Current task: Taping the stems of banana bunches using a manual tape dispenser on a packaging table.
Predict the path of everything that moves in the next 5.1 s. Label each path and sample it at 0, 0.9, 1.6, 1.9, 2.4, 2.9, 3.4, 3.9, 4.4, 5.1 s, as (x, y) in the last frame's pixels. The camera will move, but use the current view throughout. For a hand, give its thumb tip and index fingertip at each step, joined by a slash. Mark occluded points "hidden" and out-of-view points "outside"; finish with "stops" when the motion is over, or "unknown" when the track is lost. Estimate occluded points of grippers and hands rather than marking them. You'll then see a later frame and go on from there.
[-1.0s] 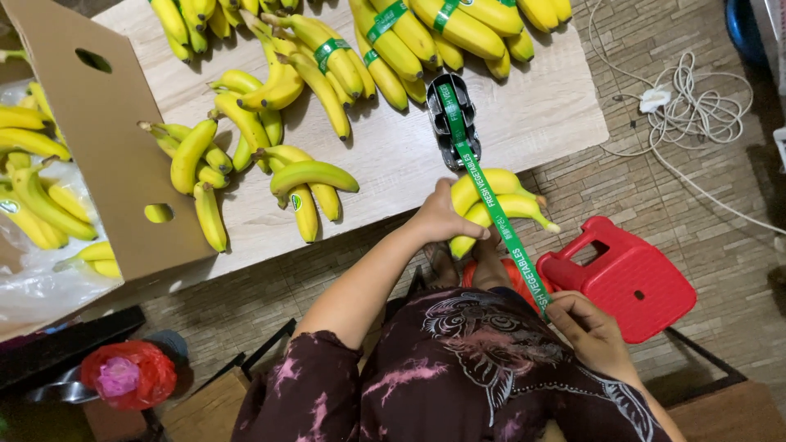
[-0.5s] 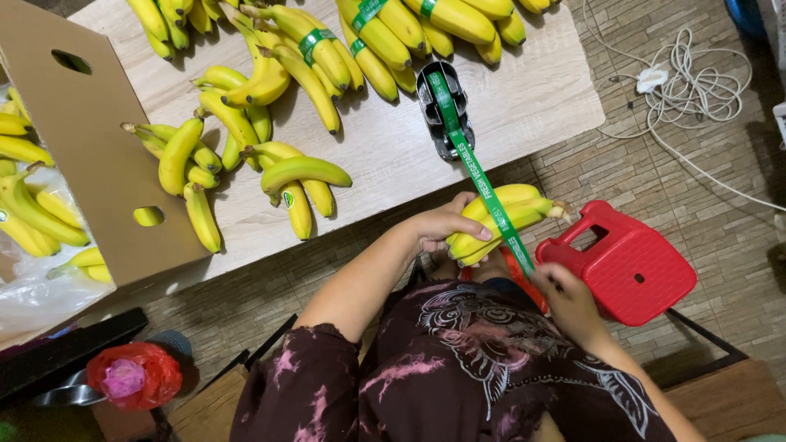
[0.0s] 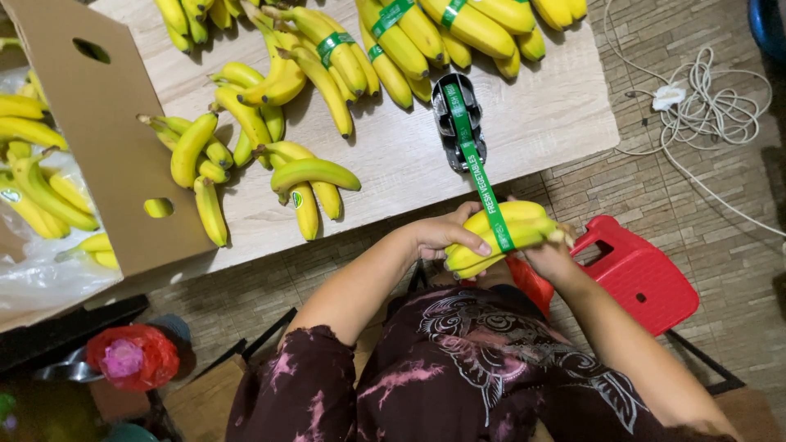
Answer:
yellow banana bunch: (501, 236) (499, 306) (488, 294) (484, 269) (462, 277) (478, 245) (263, 89) outside (146, 31) (146, 31)
green printed tape strip: (490, 206) (479, 248) (472, 248) (468, 240) (432, 285) (441, 310) (173, 92) outside hidden hidden
left hand: (491, 256)/(487, 213) (486, 333)/(476, 272) (473, 321)/(468, 262) (460, 296)/(468, 240) (429, 288)/(447, 296) (457, 290)/(461, 315) (268, 139)/(184, 89) outside/(112, 12) (100, 35)/(139, 51) (228, 229)/(187, 218)
right hand: (514, 235)/(513, 199) (480, 168)/(478, 155) (467, 173)/(473, 170) (470, 162)/(474, 161) (452, 183)/(457, 186) (495, 247)/(473, 237) (468, 69)/(453, 61) (484, 177)/(479, 176) (314, 161)/(323, 151) (297, 189)/(293, 156)

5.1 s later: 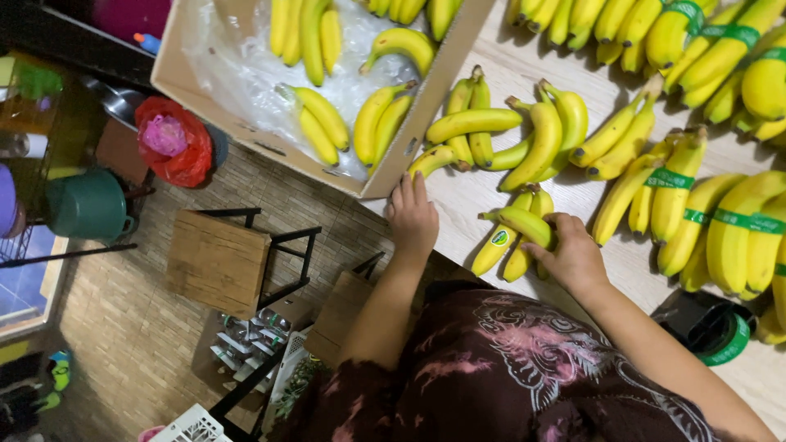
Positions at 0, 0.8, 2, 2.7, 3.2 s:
pair of yellow bananas: (319, 123) (319, 123) (294, 84) (568, 393) (628, 441)
single yellow banana: (431, 161) (431, 161) (438, 201) (614, 412) outside
left hand: (428, 206)/(418, 175) (356, 126)/(357, 112) (274, 84)/(248, 64) (651, 342)/(624, 322) outside/(672, 415)
right hand: (527, 249)/(548, 220) (488, 219)/(493, 203) (458, 192)/(453, 178) (626, 393)/(723, 328) outside

